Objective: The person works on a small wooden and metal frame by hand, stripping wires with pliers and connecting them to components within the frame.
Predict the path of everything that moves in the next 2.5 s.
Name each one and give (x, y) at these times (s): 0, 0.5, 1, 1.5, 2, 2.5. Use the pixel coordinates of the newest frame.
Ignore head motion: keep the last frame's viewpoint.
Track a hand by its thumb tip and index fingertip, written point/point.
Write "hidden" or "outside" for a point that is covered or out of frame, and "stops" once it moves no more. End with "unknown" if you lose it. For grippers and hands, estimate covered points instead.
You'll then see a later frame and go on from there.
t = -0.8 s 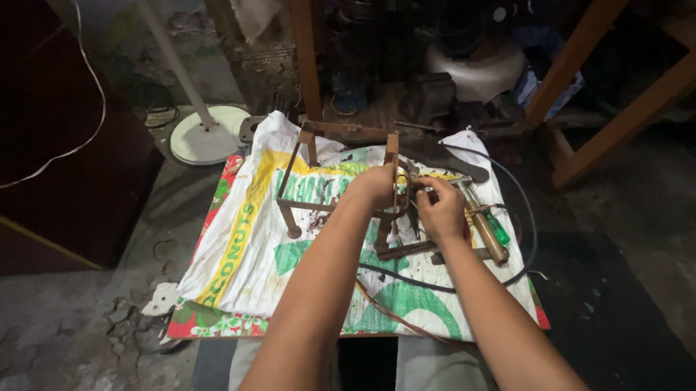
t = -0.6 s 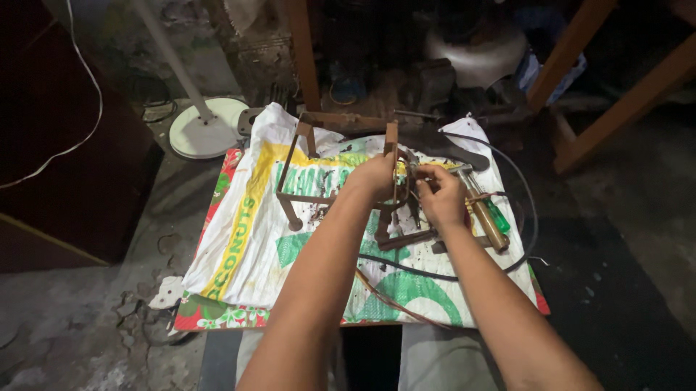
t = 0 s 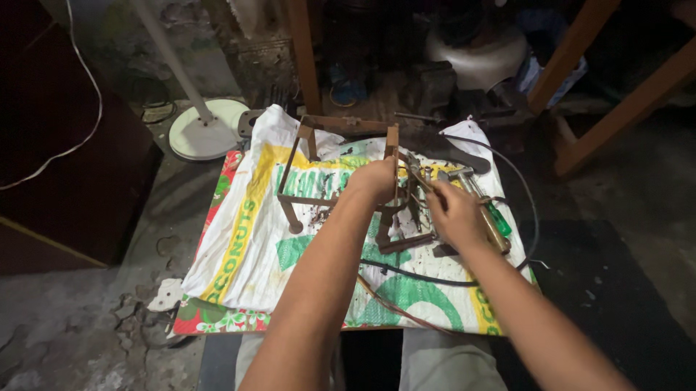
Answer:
brown cable with metal end fitting: (435, 191) (431, 179) (428, 175) (425, 180) (419, 174) (426, 168)
left hand: (400, 186)/(393, 169) (392, 197)/(395, 163) (404, 194)/(396, 178) (370, 193)/(370, 189) (371, 184)/(368, 180) (351, 162)/(350, 161)
right hand: (430, 195)/(431, 183) (425, 181)/(423, 173) (421, 182)/(421, 164) (420, 188)/(420, 168) (400, 219)/(398, 186) (399, 212)/(408, 196)

